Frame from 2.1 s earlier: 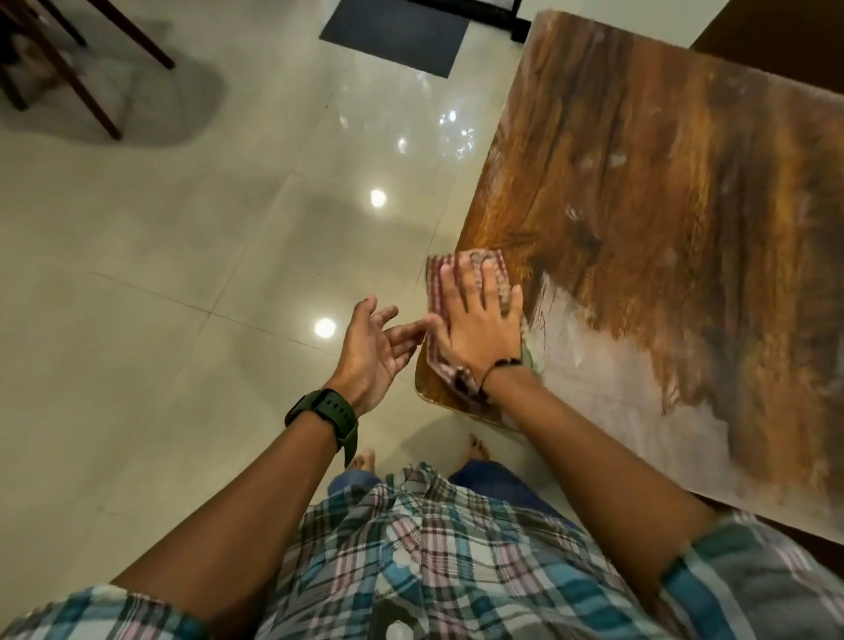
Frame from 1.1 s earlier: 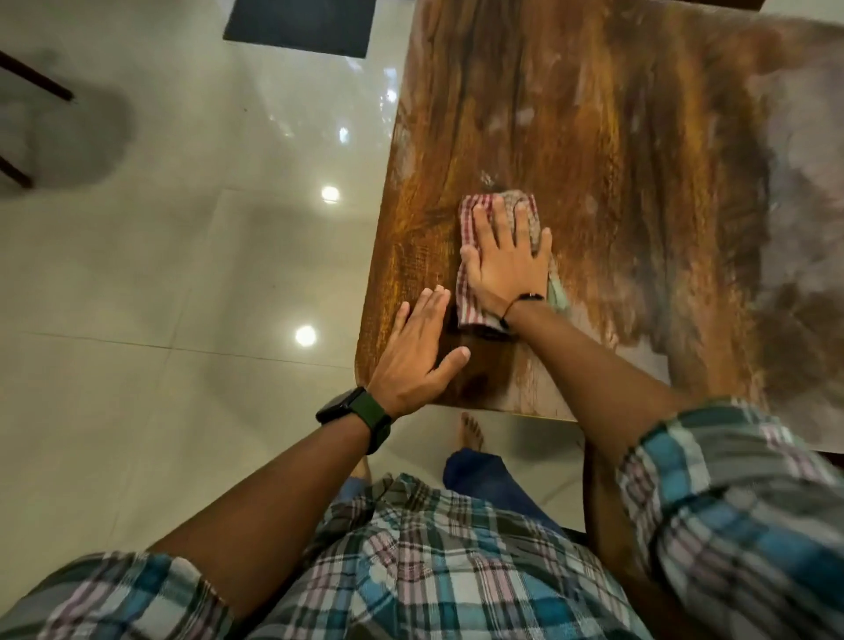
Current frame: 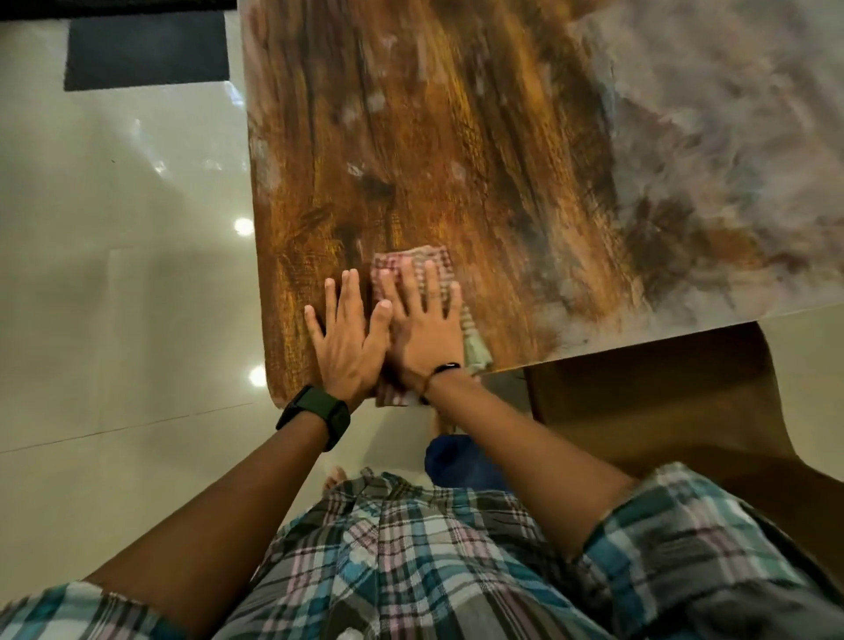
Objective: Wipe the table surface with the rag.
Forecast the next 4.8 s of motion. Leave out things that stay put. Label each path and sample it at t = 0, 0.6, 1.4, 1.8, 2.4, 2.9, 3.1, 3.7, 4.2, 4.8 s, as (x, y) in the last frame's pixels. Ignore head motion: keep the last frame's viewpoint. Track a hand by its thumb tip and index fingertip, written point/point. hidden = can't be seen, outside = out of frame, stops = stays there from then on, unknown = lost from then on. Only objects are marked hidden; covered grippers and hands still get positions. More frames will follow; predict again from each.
red and white checkered rag: (421, 322) (599, 273) (679, 295) (654, 303) (752, 268) (570, 193) (599, 191) (648, 137) (610, 116) (619, 107)
left hand: (385, 303)/(353, 270) (416, 325)/(385, 287) (477, 291)/(469, 257) (486, 291)/(470, 256) (573, 256)/(559, 228) (565, 230)/(563, 186) (592, 206)/(580, 169) (561, 96)/(548, 73) (547, 99)/(534, 75) (554, 97)/(536, 77)
right hand: (378, 318)/(393, 267) (579, 254)/(600, 222) (667, 271)/(695, 246) (638, 270)/(676, 250) (738, 241)/(771, 223) (542, 181)/(548, 149) (576, 173)/(577, 145) (625, 111)/(643, 87) (586, 97)/(596, 70) (596, 80)/(613, 58)

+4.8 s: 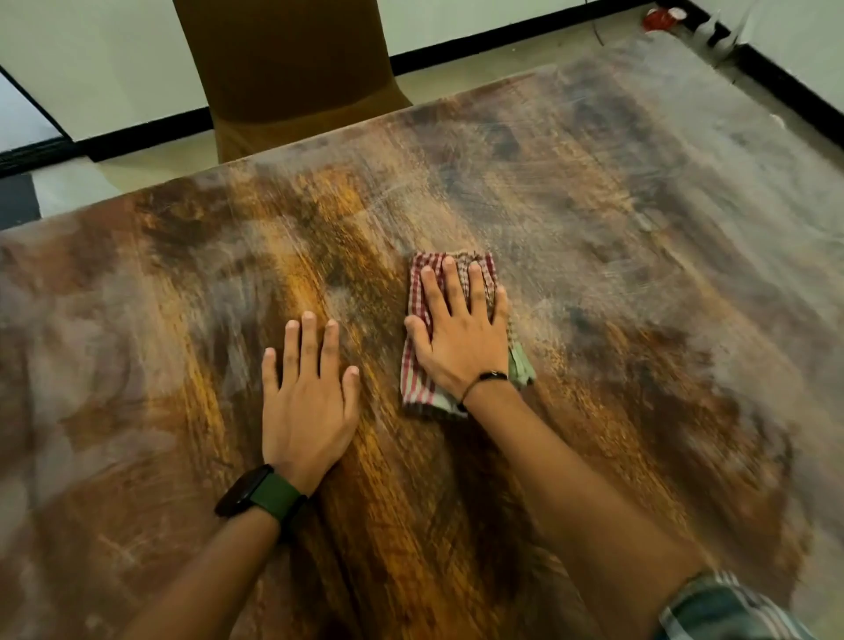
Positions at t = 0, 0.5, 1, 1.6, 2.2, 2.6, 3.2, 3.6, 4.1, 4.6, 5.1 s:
red and white checkered rag: (456, 333) (425, 274) (425, 334) (423, 284) (431, 287) (401, 192) (405, 279) (284, 181) (434, 160) (476, 169) (566, 463)
left hand: (352, 366)/(327, 322) (352, 364)/(329, 317) (350, 366)/(328, 324) (356, 277)/(332, 259) (365, 234)/(342, 204) (361, 236)/(347, 234) (336, 224)/(316, 173) (331, 213)/(301, 170) (341, 216)/(312, 173) (354, 223)/(326, 180) (511, 304)/(494, 263)
right hand: (411, 310)/(430, 263) (385, 254)/(404, 213) (381, 310)/(394, 263) (378, 254)/(388, 216) (391, 276)/(395, 255) (367, 168)/(367, 132) (362, 260)/(348, 228) (260, 196)/(233, 165) (401, 138)/(402, 107) (449, 149)/(450, 122) (521, 458)/(513, 405)

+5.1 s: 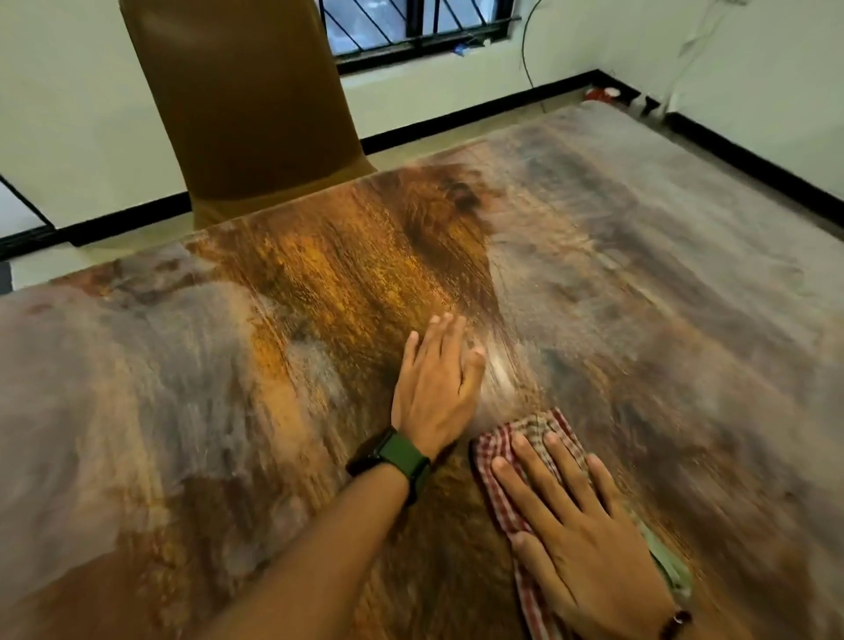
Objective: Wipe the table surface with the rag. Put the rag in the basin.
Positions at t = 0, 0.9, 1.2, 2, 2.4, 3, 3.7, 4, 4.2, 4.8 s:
red and white checkered rag: (561, 521) (662, 498) (632, 334) (822, 405) (811, 633) outside outside outside outside outside
left hand: (480, 347)/(461, 309) (608, 336)/(580, 311) (651, 363)/(605, 313) outside/(758, 433) outside/(755, 436) (832, 515)/(757, 440) outside outside unknown
right hand: (510, 519)/(497, 459) (604, 490)/(590, 436) (598, 314)/(602, 278) (800, 374)/(819, 343) (773, 586)/(777, 529) outside outside outside outside outside

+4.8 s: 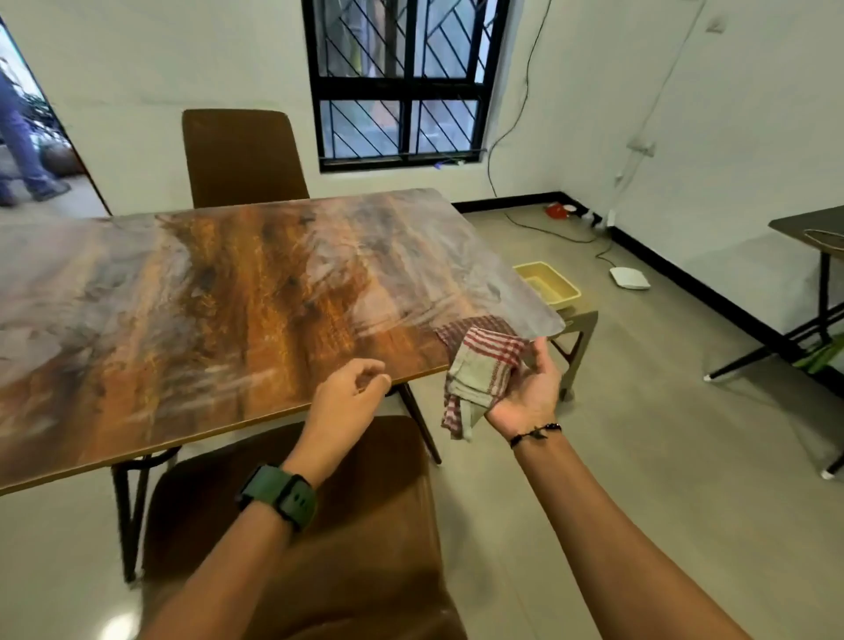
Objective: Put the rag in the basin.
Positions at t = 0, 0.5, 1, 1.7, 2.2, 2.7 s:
red and white checkered rag: (480, 369) (527, 288) (653, 259) (620, 232) (571, 258) (545, 280)
left hand: (386, 367)/(388, 357) (517, 307)/(510, 288) (679, 230)/(695, 218) (611, 205)/(602, 191) (556, 241)/(552, 238) (543, 272)/(542, 273)
right hand: (530, 331)/(483, 325) (541, 281)/(515, 275) (654, 291)/(649, 261) (645, 253)/(640, 241) (589, 267)/(583, 249) (560, 293)/(559, 298)

